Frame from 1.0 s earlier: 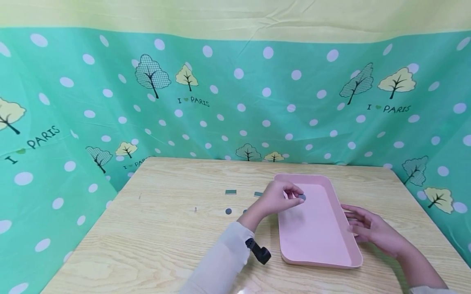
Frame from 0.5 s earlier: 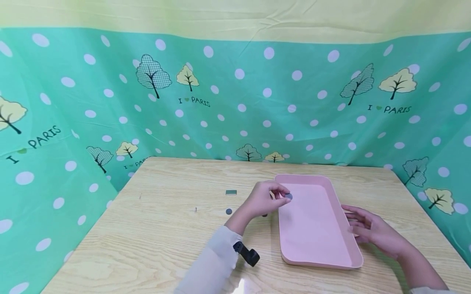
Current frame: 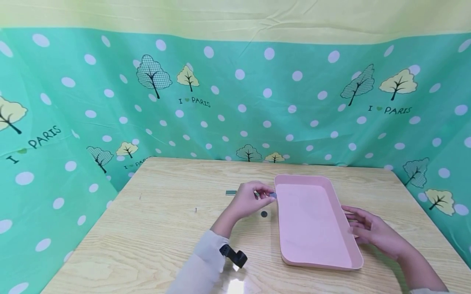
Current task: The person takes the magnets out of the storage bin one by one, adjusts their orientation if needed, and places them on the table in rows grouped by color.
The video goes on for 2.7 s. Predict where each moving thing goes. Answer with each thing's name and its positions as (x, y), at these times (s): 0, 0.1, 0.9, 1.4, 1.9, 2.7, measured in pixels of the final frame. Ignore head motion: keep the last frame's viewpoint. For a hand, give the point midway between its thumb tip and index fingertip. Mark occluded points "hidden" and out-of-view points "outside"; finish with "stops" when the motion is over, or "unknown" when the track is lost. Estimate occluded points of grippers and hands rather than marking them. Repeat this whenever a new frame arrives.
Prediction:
round dark gray magnet: (273, 195) (269, 195) (241, 195) (224, 194) (218, 197) (214, 208)
left hand: (272, 198) (269, 197) (239, 197) (223, 195) (216, 199) (211, 211)

